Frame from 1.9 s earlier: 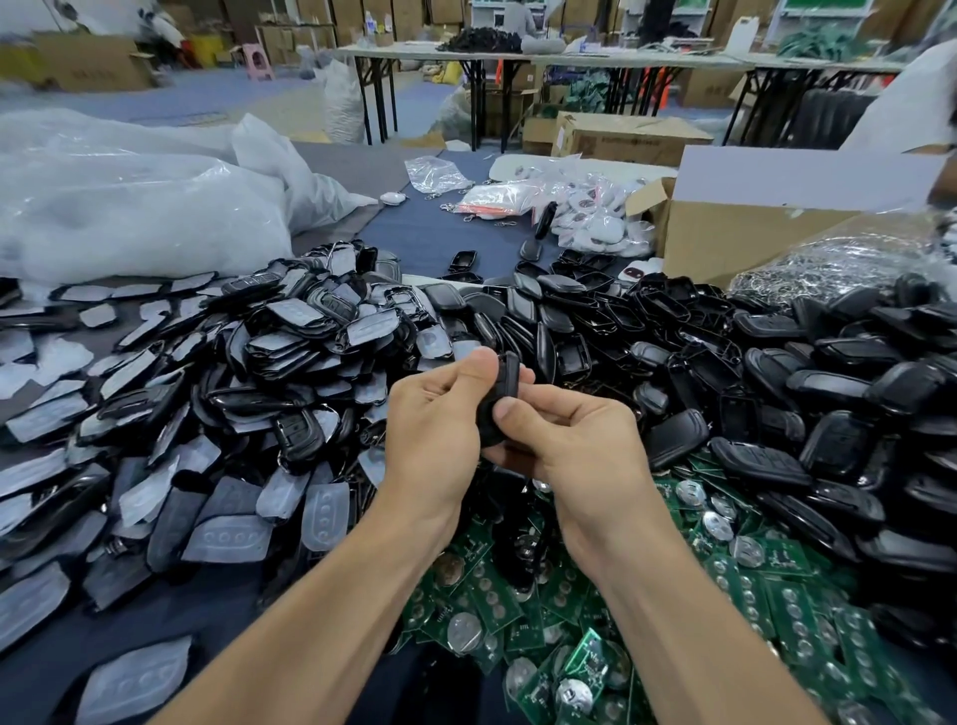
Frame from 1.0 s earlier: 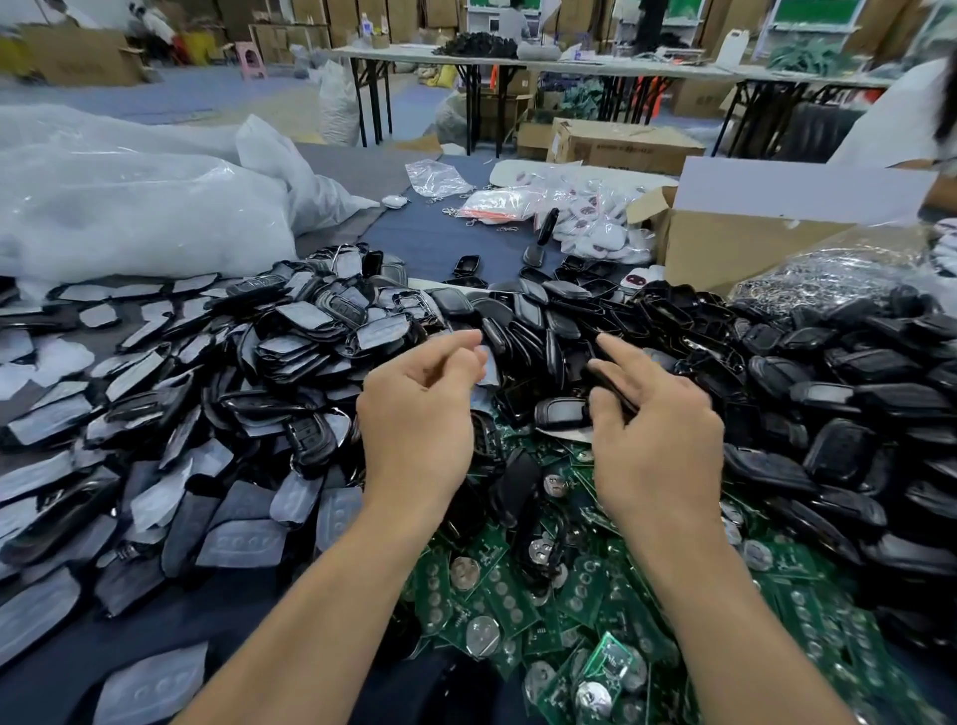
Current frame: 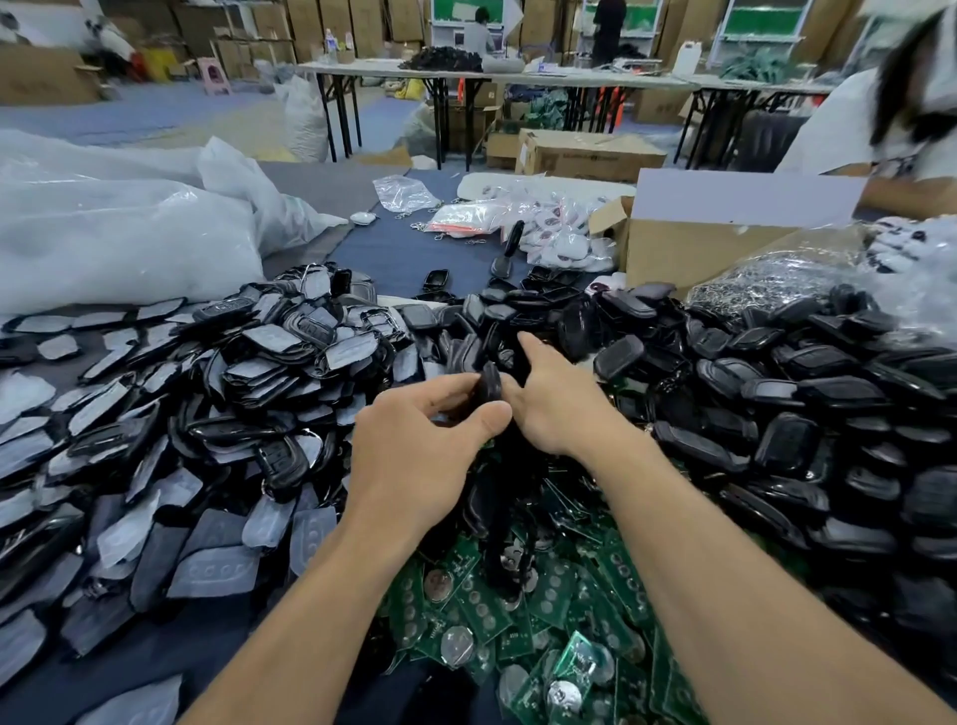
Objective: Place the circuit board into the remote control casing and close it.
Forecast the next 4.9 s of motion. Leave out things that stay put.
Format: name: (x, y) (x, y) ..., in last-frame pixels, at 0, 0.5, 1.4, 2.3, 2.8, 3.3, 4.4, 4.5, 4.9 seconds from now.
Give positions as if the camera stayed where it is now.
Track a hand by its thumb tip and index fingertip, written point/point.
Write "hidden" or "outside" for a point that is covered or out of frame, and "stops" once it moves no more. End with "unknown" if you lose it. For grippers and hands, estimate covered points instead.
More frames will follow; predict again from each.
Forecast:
black remote casing half: (489, 389) (490, 386) (487, 384) (483, 391) (487, 388) (499, 411) (503, 414) (507, 418) (483, 398)
green circuit board: hidden hidden hidden hidden hidden (576, 442) (538, 403) (541, 404) (565, 417)
left hand: (507, 408)/(484, 374) (510, 407)/(484, 375) (499, 398)/(468, 367) (499, 384)/(476, 363) (494, 384)/(471, 368) (490, 385)/(503, 388) (524, 422)/(537, 421) (531, 426)/(543, 418) (489, 404)/(493, 342)
right hand: (491, 372)/(524, 332) (687, 407)/(716, 366) (717, 387)/(707, 358) (564, 456)/(529, 451) (559, 489)/(547, 455) (573, 419)/(568, 404) (541, 419)/(532, 428) (541, 419)/(529, 414) (564, 435)/(562, 441)

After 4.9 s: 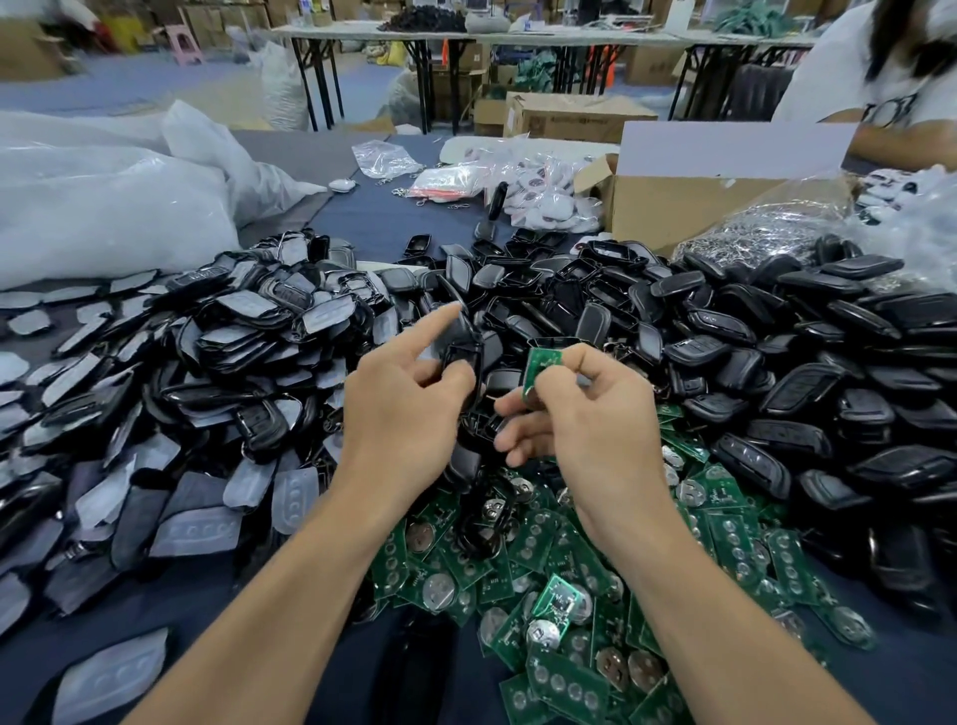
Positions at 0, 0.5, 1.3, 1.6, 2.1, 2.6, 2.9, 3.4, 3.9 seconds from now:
black remote casing half: (461, 356) (489, 366) (477, 379) (493, 391) (501, 389) (506, 392) (510, 393) stops
green circuit board: (541, 369) (530, 378) (522, 371) (536, 367) (501, 387) (506, 392) (510, 390) (512, 397) (510, 398)
left hand: (466, 361)/(468, 297) (511, 362)/(502, 325) (493, 371)/(482, 348) (465, 368)/(475, 351) (477, 365)/(488, 353) (485, 375)/(496, 363) (483, 377)/(494, 365) (487, 381)/(504, 371) (497, 392)/(496, 365)
right hand: (540, 388)/(537, 393) (527, 356)/(529, 375) (523, 379)/(523, 364) (542, 375)/(539, 377) (514, 381)/(528, 391) (520, 384)/(532, 394) (526, 379)/(541, 395) (526, 392)/(544, 400) (512, 390)/(555, 391)

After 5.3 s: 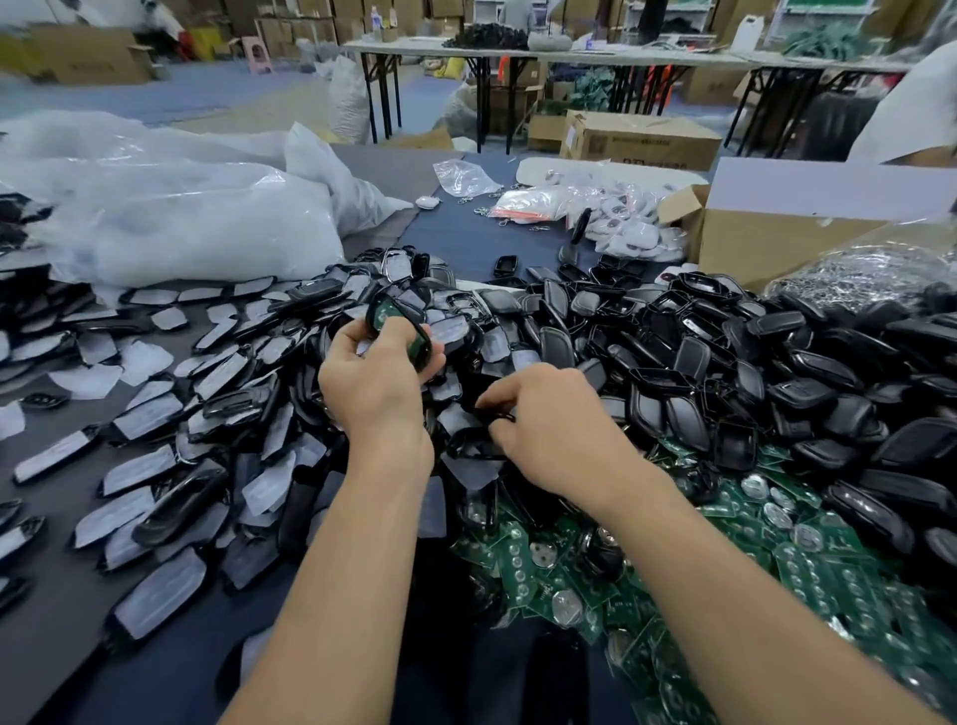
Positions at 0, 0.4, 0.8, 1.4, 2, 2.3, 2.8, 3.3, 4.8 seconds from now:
black remote casing half: (398, 332) (526, 369) (557, 382) (547, 378) (580, 375) (605, 390) (576, 379) (589, 390) (594, 406)
green circuit board: (398, 329) (526, 361) (559, 378) (549, 373) (577, 374) (605, 386) (578, 375) hidden hidden
black remote cover with button pad: hidden (581, 400) (601, 411) (605, 397) (617, 382) (626, 400) (606, 386) (602, 391) (607, 406)
left hand: (406, 334)/(395, 328) (528, 379)/(543, 359) (585, 408)/(591, 386) (575, 403)/(580, 381) (587, 391)/(603, 362) (619, 390)/(633, 385) (582, 383)/(600, 348) (598, 427)/(619, 368) (602, 421)/(598, 377)
right hand: (505, 417)/(477, 403) (592, 411)/(587, 358) (601, 417)/(602, 381) (614, 414)/(632, 388) (611, 383)/(626, 405) (610, 396)/(633, 393) (592, 413)/(596, 373) (598, 416)/(596, 374) (593, 431)/(614, 387)

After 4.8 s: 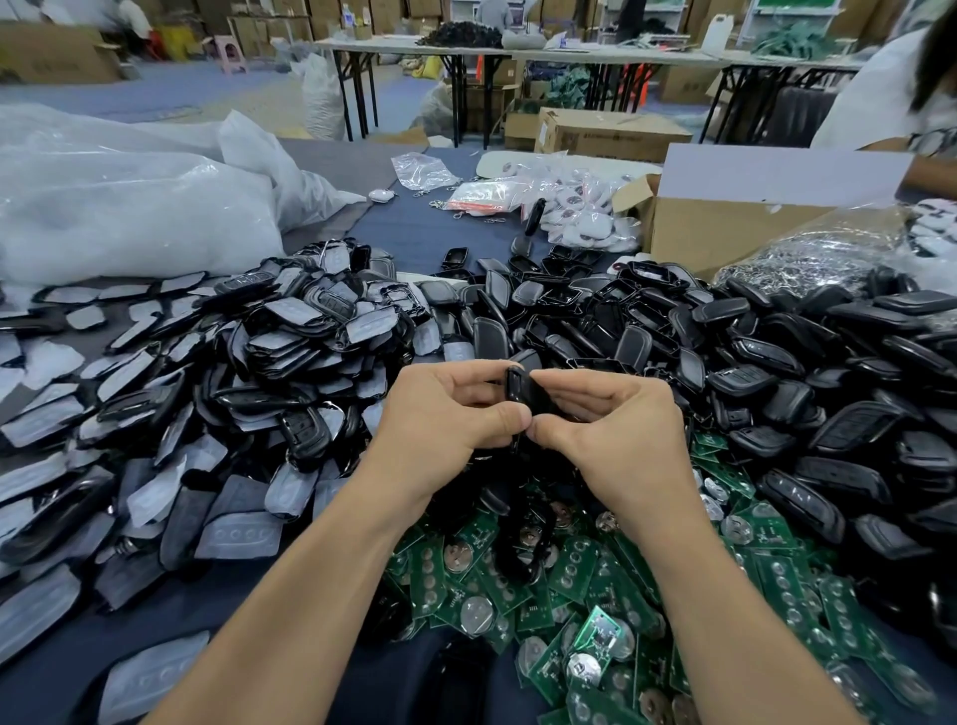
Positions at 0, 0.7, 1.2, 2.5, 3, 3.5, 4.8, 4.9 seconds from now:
black remote cover with button pad: (532, 398) (528, 393) (531, 398) (535, 401) (535, 397) (537, 395) (512, 391) (509, 394)
left hand: (529, 414)/(525, 367) (528, 418)/(516, 368) (540, 424)/(528, 370) (509, 371)/(523, 365) (519, 372)/(530, 357) (523, 389)/(537, 376) (504, 339)/(537, 375) (499, 347)/(531, 379)
right hand: (519, 424)/(532, 376) (516, 430)/(523, 375) (519, 432)/(521, 378) (533, 426)/(512, 365) (545, 396)/(535, 372) (537, 409)/(532, 385) (506, 401)/(501, 397) (501, 406)/(498, 405)

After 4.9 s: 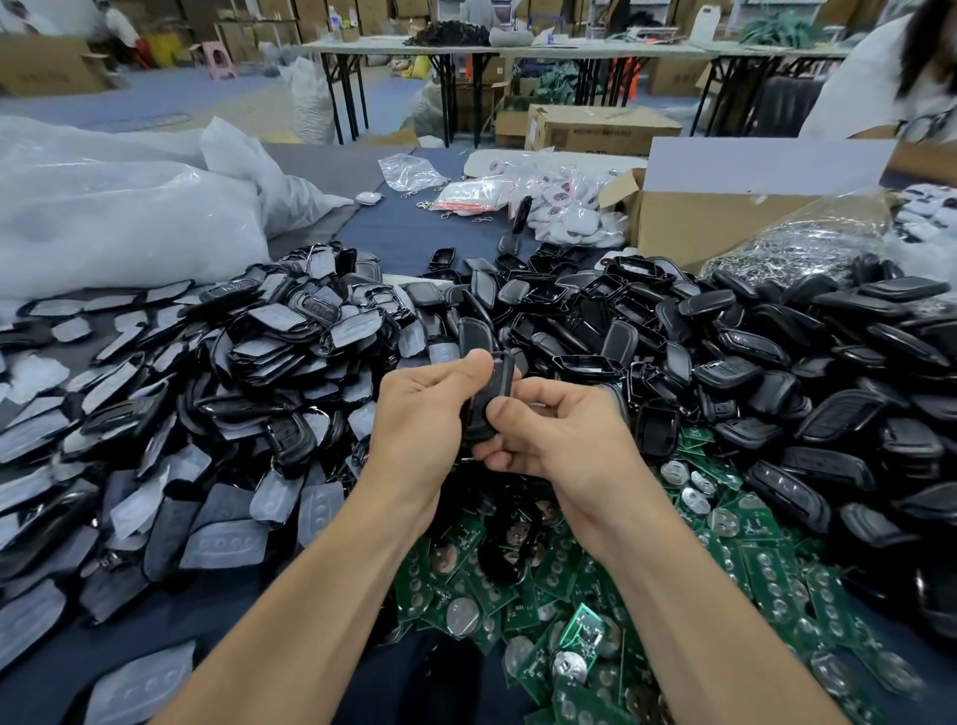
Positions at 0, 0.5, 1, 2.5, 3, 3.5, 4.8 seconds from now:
black remote casing half: (489, 395) (497, 388) (572, 340) hidden hidden hidden hidden
black remote cover with button pad: (492, 395) (500, 386) (575, 339) hidden hidden hidden hidden
green circuit board: hidden hidden hidden (523, 374) (519, 385) (602, 371) (533, 383)
black remote casing half: hidden hidden hidden hidden hidden (565, 459) (528, 384)
left hand: (481, 348)/(515, 379) (449, 338)/(514, 369) (470, 353)/(511, 366) (539, 398)/(520, 338) (510, 412)/(520, 339) (547, 453)/(553, 418) (503, 391)/(518, 369)
right hand: (485, 407)/(482, 406) (503, 398)/(491, 393) (564, 370)/(555, 345) (540, 379)/(546, 355) (524, 379)/(525, 344) (572, 398)/(584, 391) (549, 370)/(559, 370)

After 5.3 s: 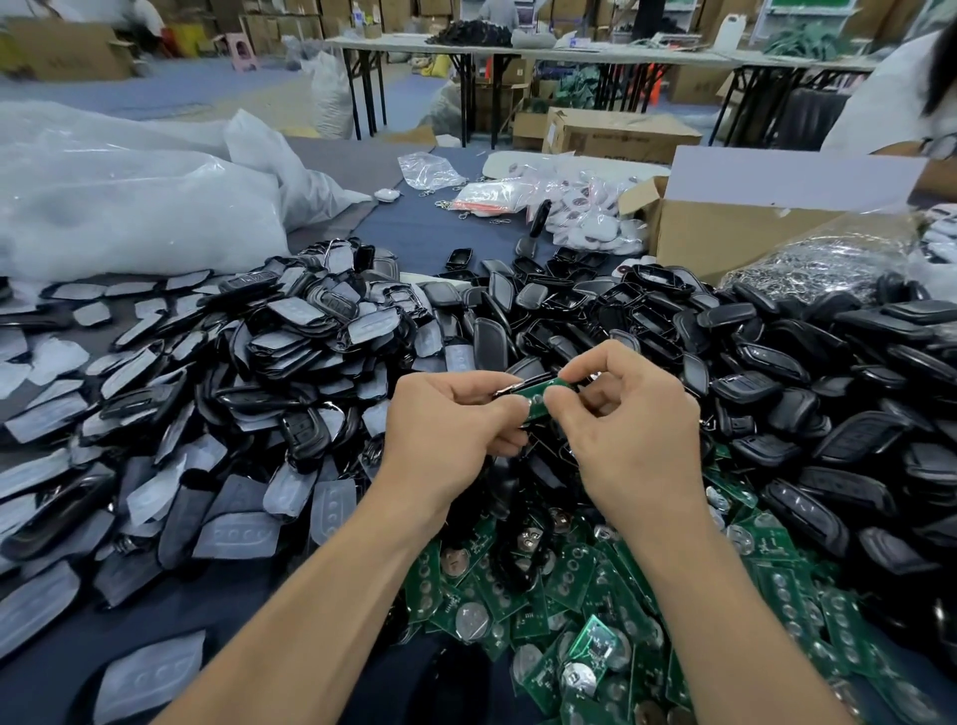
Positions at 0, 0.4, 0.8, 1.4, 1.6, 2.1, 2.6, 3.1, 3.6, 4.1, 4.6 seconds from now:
green circuit board: (540, 399) (537, 394) (528, 375) (299, 281) (290, 276) (287, 280) (342, 302) (459, 365) (491, 398) (443, 368) (478, 377)
black remote casing half: (535, 396) (537, 393) (526, 377) (300, 291) (291, 288) (289, 291) (341, 310) (459, 367) (493, 398) (443, 366) (478, 377)
black remote cover with button pad: hidden hidden hidden hidden hidden hidden (408, 337) (535, 419) (560, 407) (511, 354) (549, 371)
left hand: (523, 405)/(528, 391) (520, 404)/(532, 384) (517, 395)/(523, 365) (311, 302)/(297, 296) (304, 297)/(295, 292) (303, 303)/(291, 298) (353, 322)/(341, 310) (466, 414)/(481, 391) (527, 418)/(552, 385) (481, 386)/(472, 393) (518, 395)/(533, 367)
right hand: (546, 388)/(564, 389) (547, 385)/(546, 381) (536, 388)/(534, 372) (373, 442)/(379, 441) (380, 414)/(391, 397) (384, 310)/(414, 290) (423, 339)/(428, 341) (533, 419)/(541, 405) (556, 401)/(561, 407) (523, 398)/(523, 395) (565, 361)/(542, 367)

